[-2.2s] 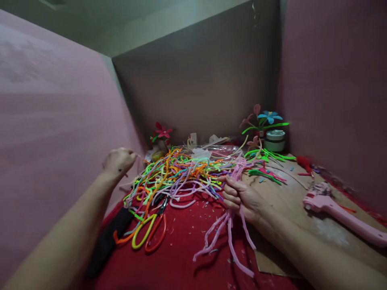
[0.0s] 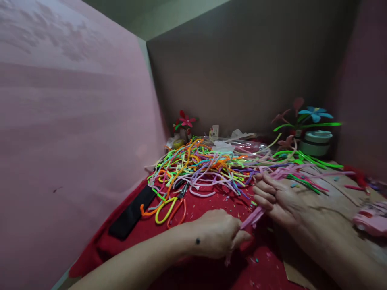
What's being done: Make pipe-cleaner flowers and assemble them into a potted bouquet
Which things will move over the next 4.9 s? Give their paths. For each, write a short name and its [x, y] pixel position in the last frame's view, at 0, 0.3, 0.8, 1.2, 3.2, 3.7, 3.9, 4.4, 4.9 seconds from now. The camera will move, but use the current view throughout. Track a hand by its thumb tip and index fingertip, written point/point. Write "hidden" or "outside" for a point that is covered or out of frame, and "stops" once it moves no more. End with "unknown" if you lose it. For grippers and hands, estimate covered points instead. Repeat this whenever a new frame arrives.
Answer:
bundle of pink pipe cleaners: [264, 205] [258, 206] [260, 206] [257, 209] hidden hidden hidden [257, 215] [257, 213]
single pink pipe cleaner: hidden hidden hidden hidden hidden hidden [151, 172] [146, 161] [143, 147]
left hand: [249, 237]/[235, 250] [213, 230]/[206, 234] [186, 158]/[186, 158] [187, 151]/[186, 145] [180, 157]/[187, 151] unknown

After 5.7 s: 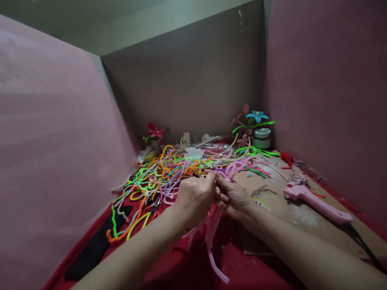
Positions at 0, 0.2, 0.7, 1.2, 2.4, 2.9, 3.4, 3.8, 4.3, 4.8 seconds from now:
bundle of pink pipe cleaners: [218, 205] [219, 199] [224, 197] [219, 196] [224, 204] [226, 205] [220, 200] [212, 189] [204, 186] [206, 192]
single pink pipe cleaner: [213, 176] [214, 183] [199, 178] [213, 177] hidden hidden hidden hidden hidden hidden
left hand: [212, 184]/[210, 186] [212, 192]/[210, 199] [177, 194]/[179, 199] [208, 184]/[210, 184] [211, 222]/[215, 221] [205, 234]/[208, 237] [195, 222]/[199, 223] [192, 208]/[197, 210] [189, 204]/[194, 204] [203, 209]/[202, 213]
right hand: [214, 174]/[211, 180] [219, 168]/[214, 174] [222, 163]/[212, 168] [217, 175]/[208, 173] [231, 163]/[230, 174] [235, 162]/[237, 167] [244, 155]/[234, 164] [236, 159]/[237, 160] [224, 172]/[223, 165] [210, 180]/[206, 173]

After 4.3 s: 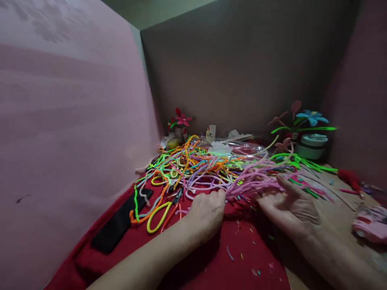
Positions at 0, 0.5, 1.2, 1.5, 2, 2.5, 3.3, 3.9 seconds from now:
bundle of pink pipe cleaners: [236, 188] [243, 197] [244, 202] [243, 201] [241, 198] [241, 196] [242, 196] [244, 202]
left hand: [216, 204]/[221, 205] [235, 215]/[233, 219] [246, 207]/[241, 217] [245, 207]/[241, 216] [244, 206]/[240, 215] [242, 204]/[237, 211] [241, 203]/[238, 211] [250, 214]/[238, 231]
right hand: [272, 179]/[267, 170] [251, 185]/[245, 175] [249, 190]/[243, 177] [249, 191]/[244, 179] [255, 204]/[246, 174] [256, 206]/[253, 181] [253, 201]/[253, 185] [250, 195]/[244, 174]

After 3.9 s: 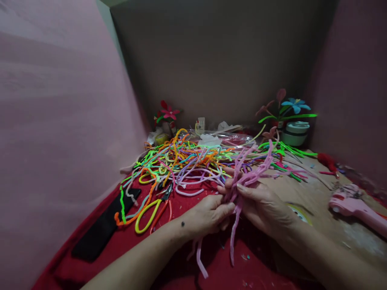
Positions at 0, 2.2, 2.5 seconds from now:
bundle of pink pipe cleaners: [233, 193] [211, 190] [212, 191]
left hand: [239, 204]/[228, 222] [218, 202]/[213, 208] [219, 199]/[214, 207]

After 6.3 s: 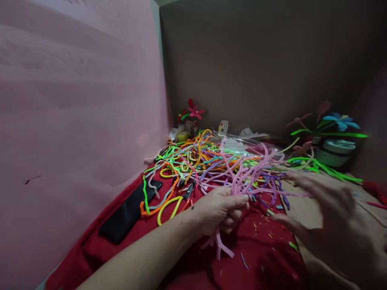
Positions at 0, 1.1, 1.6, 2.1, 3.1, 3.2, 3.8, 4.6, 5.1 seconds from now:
bundle of pink pipe cleaners: [236, 192] [248, 219] [251, 217] [248, 211] [250, 188] [250, 188] [259, 192] [264, 195] [264, 195]
single pink pipe cleaner: hidden hidden hidden hidden hidden hidden hidden [261, 162] [271, 161]
left hand: [252, 199]/[243, 209] [217, 192]/[219, 178] [210, 168]/[211, 169] [218, 173]/[220, 174] [236, 193]/[234, 187] [236, 191]/[236, 186] [240, 188]/[238, 184] [227, 173]/[222, 174] [238, 175]/[237, 182]
right hand: [274, 209]/[283, 185] [269, 215]/[266, 222] [266, 216]/[262, 220] [262, 209]/[257, 211] [261, 194]/[258, 193] [262, 194]/[258, 193] [267, 187]/[260, 182] [291, 168]/[283, 166] [307, 159]/[301, 154]

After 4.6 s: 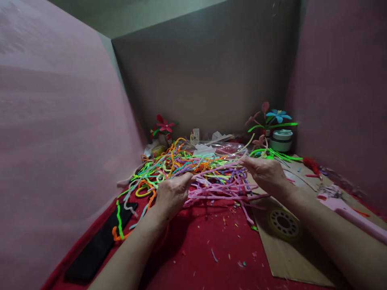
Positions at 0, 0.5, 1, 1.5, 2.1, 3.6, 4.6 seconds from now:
single pink pipe cleaner: [221, 164] [226, 161] [236, 157] [237, 161] [244, 161] [234, 178] [236, 178]
scissors with yellow and red handles: [157, 226] [157, 226] [157, 226] [157, 226] [157, 226] [164, 240] [202, 234]
left hand: [192, 180]/[191, 182] [199, 180]/[201, 186] [217, 191]/[218, 200] [216, 193]/[217, 198] [207, 202]/[208, 209] [169, 243]/[174, 222] [190, 246]/[196, 217]
right hand: [243, 164]/[240, 163] [251, 154]/[250, 149] [219, 185]/[217, 188] [220, 184]/[220, 190] [222, 186]/[225, 193] [216, 196]/[217, 205] [215, 203]/[214, 208]

